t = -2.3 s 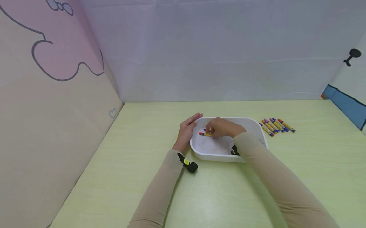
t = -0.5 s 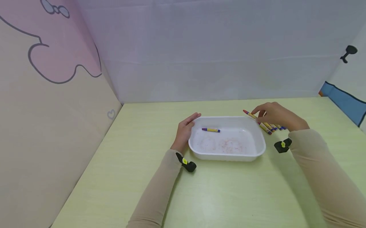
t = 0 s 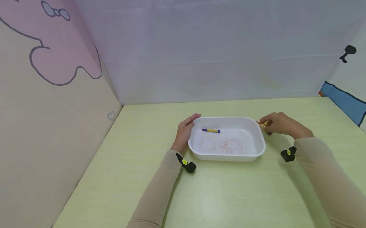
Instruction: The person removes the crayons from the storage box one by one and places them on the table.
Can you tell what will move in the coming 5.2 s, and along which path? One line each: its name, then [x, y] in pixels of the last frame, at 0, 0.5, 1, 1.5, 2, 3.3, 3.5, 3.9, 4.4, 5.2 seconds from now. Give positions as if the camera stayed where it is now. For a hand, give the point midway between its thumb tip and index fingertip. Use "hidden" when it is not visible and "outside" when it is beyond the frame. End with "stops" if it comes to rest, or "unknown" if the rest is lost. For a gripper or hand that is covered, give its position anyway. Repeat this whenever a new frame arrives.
red crayon with yellow wrapper: [262, 125] [264, 132] stops
purple crayon with yellow wrapper: [211, 130] [211, 130] [211, 130] [211, 130] [211, 130] [207, 130] [208, 131] [210, 133] [210, 132] [226, 120]
right hand: [262, 127] [263, 132] [263, 133] [258, 122] [245, 114] [214, 130] [214, 132] [213, 134] [215, 133] [232, 122]

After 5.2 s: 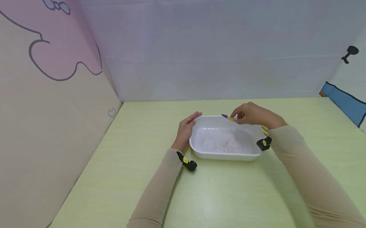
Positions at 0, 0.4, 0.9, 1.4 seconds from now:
purple crayon with yellow wrapper: [230, 118] [247, 116] [261, 120] [266, 125]
right hand: [233, 120] [250, 118] [264, 122] [269, 127]

